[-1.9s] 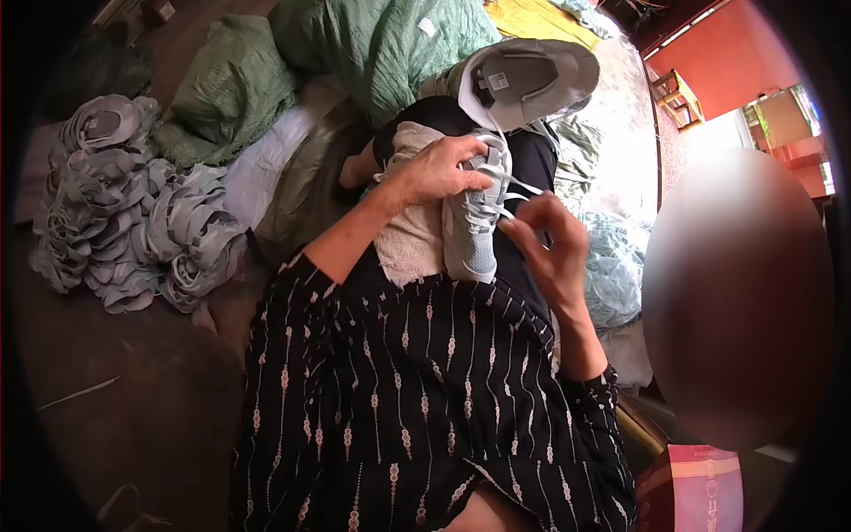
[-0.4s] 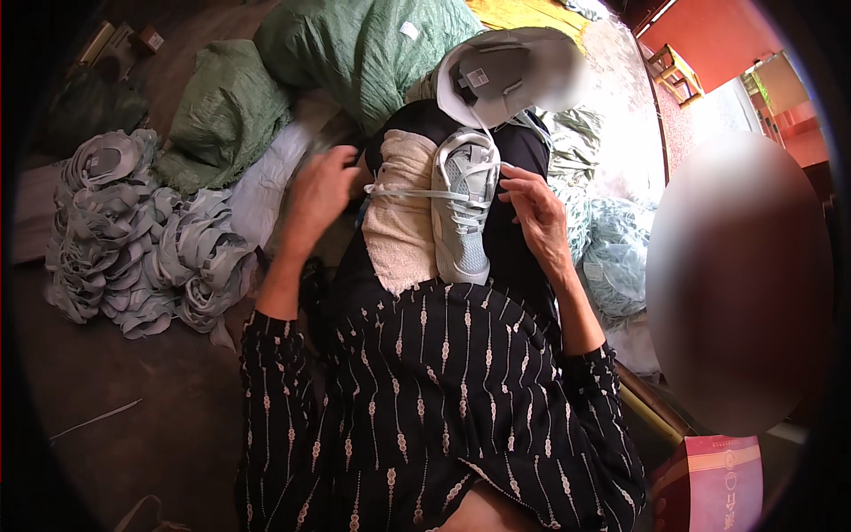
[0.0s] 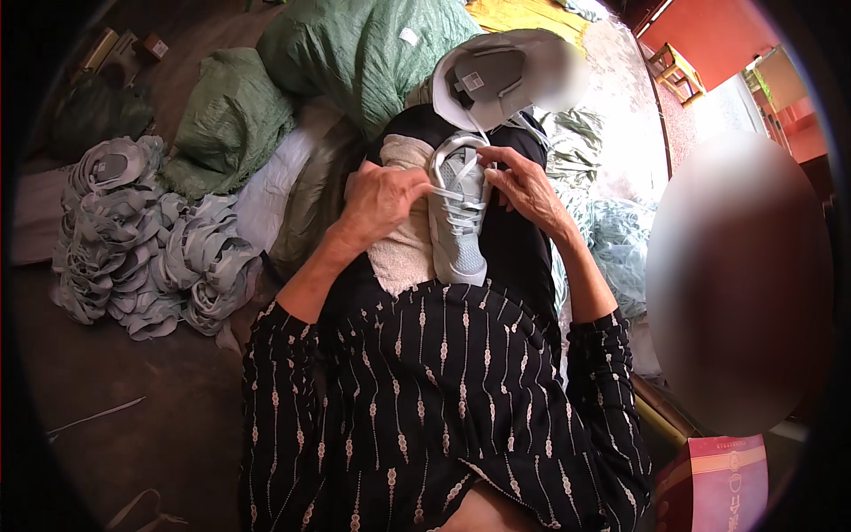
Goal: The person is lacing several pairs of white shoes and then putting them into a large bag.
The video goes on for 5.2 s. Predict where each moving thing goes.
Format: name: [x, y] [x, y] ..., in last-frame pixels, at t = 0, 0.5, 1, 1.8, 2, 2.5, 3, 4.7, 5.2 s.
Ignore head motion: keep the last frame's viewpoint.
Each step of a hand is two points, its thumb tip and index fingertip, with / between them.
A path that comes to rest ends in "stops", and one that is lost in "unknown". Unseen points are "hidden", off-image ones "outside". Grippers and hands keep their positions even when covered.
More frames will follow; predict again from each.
pale grey flat shoelace: [452, 197] [442, 194] [413, 169] [430, 192] [456, 207] [462, 211] [462, 209] [487, 196] [489, 197]
left hand: [432, 188]/[420, 189] [416, 157]/[412, 138] [249, 66]/[268, 46] [382, 172]/[385, 169] [461, 186]/[457, 178] [448, 195]/[443, 197] [462, 208]/[458, 207] [438, 185]/[444, 177] [426, 173]/[433, 166]
right hand: [490, 174]/[484, 154] [500, 157]/[494, 133] [518, 144]/[505, 130] [470, 161]/[480, 160] [473, 158]/[483, 157] [480, 160]/[487, 159] [476, 163]/[485, 163] [592, 189]/[582, 187] [628, 201]/[625, 182]

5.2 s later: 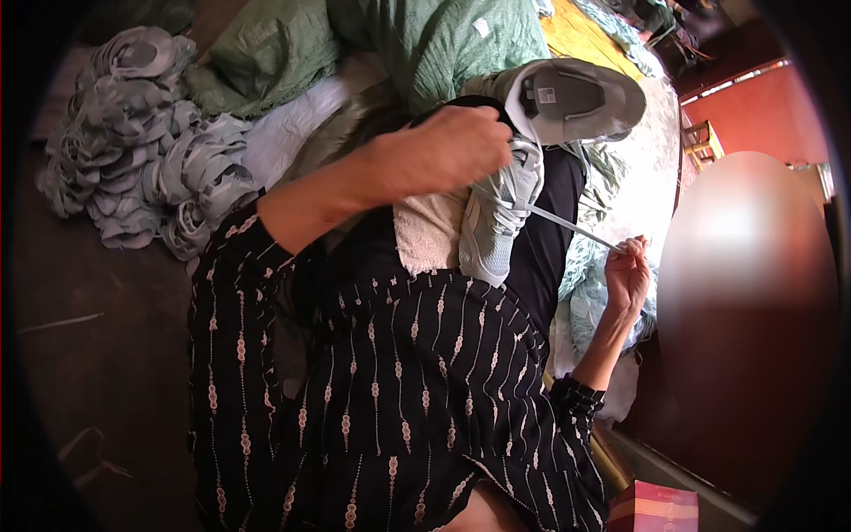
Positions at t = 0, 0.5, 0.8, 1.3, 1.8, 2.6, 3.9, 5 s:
pale grey flat shoelace: [525, 207] [529, 206] [532, 208] [520, 210] [495, 208] [485, 201] [509, 210] [501, 209]
left hand: [483, 166]/[492, 161] [518, 158]/[524, 154] [485, 166]/[486, 169] [468, 197]/[469, 177] [400, 145]/[405, 144] [243, 135]/[248, 125] [489, 192]/[488, 190] [477, 197]/[482, 187]
right hand: [641, 253]/[644, 236] [644, 249]/[648, 232] [659, 260]/[661, 246] [703, 294]/[703, 290] [666, 260]/[669, 255] [537, 211]/[535, 210] [532, 211]/[530, 216] [528, 209]/[533, 205]

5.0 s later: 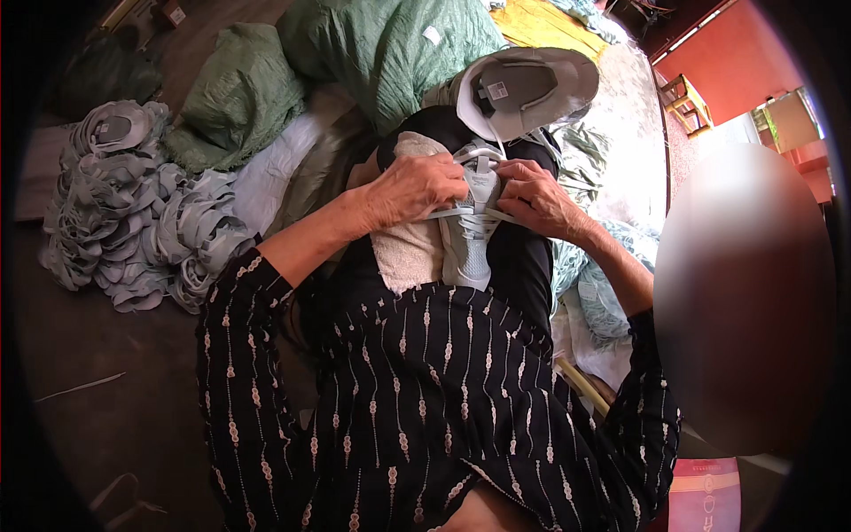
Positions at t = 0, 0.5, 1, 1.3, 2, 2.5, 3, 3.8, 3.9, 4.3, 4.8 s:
pale grey flat shoelace: [476, 213] [497, 210] [518, 201] [502, 204] [491, 214] [493, 208] [491, 206] [508, 202] [511, 195] [511, 182] [489, 201]
left hand: [449, 206]/[451, 196] [466, 209]/[464, 197] [463, 204]/[463, 196] [457, 203]/[459, 196] [471, 203]/[466, 196] [470, 199]/[466, 195] [467, 198]/[473, 188] [494, 220]/[490, 215] [502, 220]/[493, 211] [470, 205]/[480, 188] [444, 202]/[442, 194]
right hand: [504, 207]/[508, 202] [550, 162]/[532, 168] [672, 223]/[667, 223] [531, 213]/[529, 202] [503, 217]/[506, 222] [508, 210]/[515, 205] [516, 187]/[517, 192] [539, 184]/[524, 190] [545, 166]/[531, 167] [578, 143]/[569, 132] [561, 206]/[553, 192]

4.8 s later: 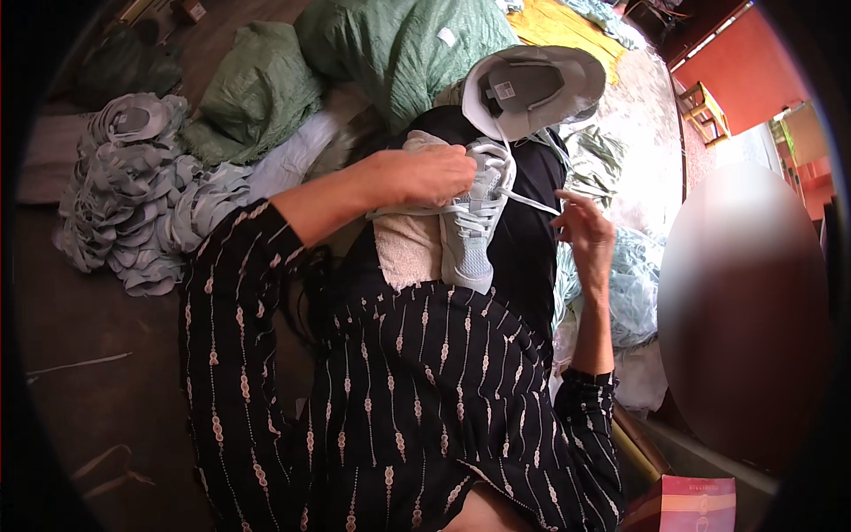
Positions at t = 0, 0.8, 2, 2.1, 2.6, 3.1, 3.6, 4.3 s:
pale grey flat shoelace: [495, 201] [501, 203] [552, 176] [490, 191] [501, 198] [481, 205] [478, 207] [472, 205]
left hand: [450, 201]/[448, 192] [514, 196]/[509, 202] [463, 143]/[505, 110] [305, 77]/[329, 56] [283, 134]/[287, 127] [455, 196]/[454, 191] [459, 193]/[456, 185] [454, 189]/[453, 193]
right hand: [568, 208]/[560, 194] [495, 193]/[483, 194] [797, 194]/[782, 156] [749, 200]/[740, 178] [692, 203]/[687, 193] [506, 182]/[500, 176] [486, 189]/[481, 183] [481, 195]/[475, 186]

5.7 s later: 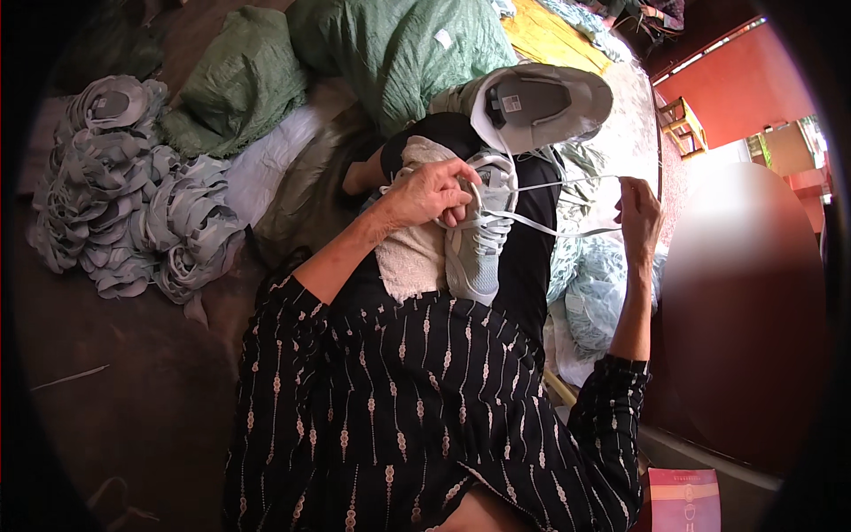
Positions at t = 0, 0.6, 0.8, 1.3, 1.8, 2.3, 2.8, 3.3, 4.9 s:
pale grey mesh shoe upper with lace: [479, 226] [478, 225] [478, 225] [478, 225] [478, 225] [478, 225] [477, 227] [479, 226] [560, 157]
pale grey flat shoelace: [508, 213] [493, 213] [490, 208] [491, 204] [490, 205] [495, 212] [501, 215] [503, 216] hidden
left hand: [465, 196]/[475, 187] [403, 190]/[415, 169] [414, 186]/[425, 166] [445, 190]/[453, 186] [452, 222]/[443, 211] [454, 211]/[454, 196] [501, 201]/[499, 198] [505, 203]/[504, 201] [475, 145]/[473, 110]
right hand: [620, 184]/[615, 181] [643, 260]/[644, 245] [623, 238]/[619, 232] [546, 212]/[542, 208] [568, 192]/[560, 185] [542, 216]/[537, 210] [517, 212]/[518, 214] [517, 209]/[516, 224] [607, 160]/[600, 151]

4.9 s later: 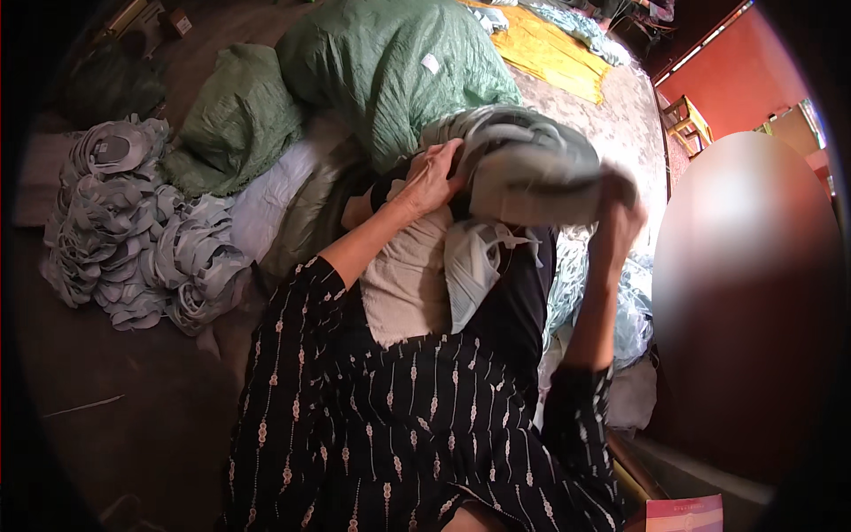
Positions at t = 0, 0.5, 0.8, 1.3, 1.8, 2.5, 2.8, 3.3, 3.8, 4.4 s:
pale grey mesh shoe upper with lace: [545, 186] [555, 167] [554, 156] [522, 197] [500, 217] stops
stack of nested grey shoe uppers: [508, 146] [503, 145] [502, 139] [506, 160] stops
unlaced pale grey shoe upper: [472, 266] [471, 253] [458, 230] [423, 198] [435, 206] [428, 219] [425, 213] [393, 199] [398, 206] [437, 199]
left hand: [461, 179]/[456, 142] [465, 267]/[460, 251] [450, 171]/[464, 173] [390, 134]/[405, 137] [403, 143]/[409, 154] [438, 153]/[447, 152] [426, 144]/[436, 142] [399, 132]/[407, 134] [400, 137]/[408, 133] [457, 143]/[454, 106]
right hand: [595, 185]/[588, 175] [600, 160]/[588, 159] [606, 157]/[594, 155] [543, 249]/[544, 252] [482, 212]/[476, 205] [466, 176]/[470, 170] [466, 168]/[463, 164] [594, 279]/[585, 270] [503, 346]/[505, 347] [534, 342]/[536, 345]

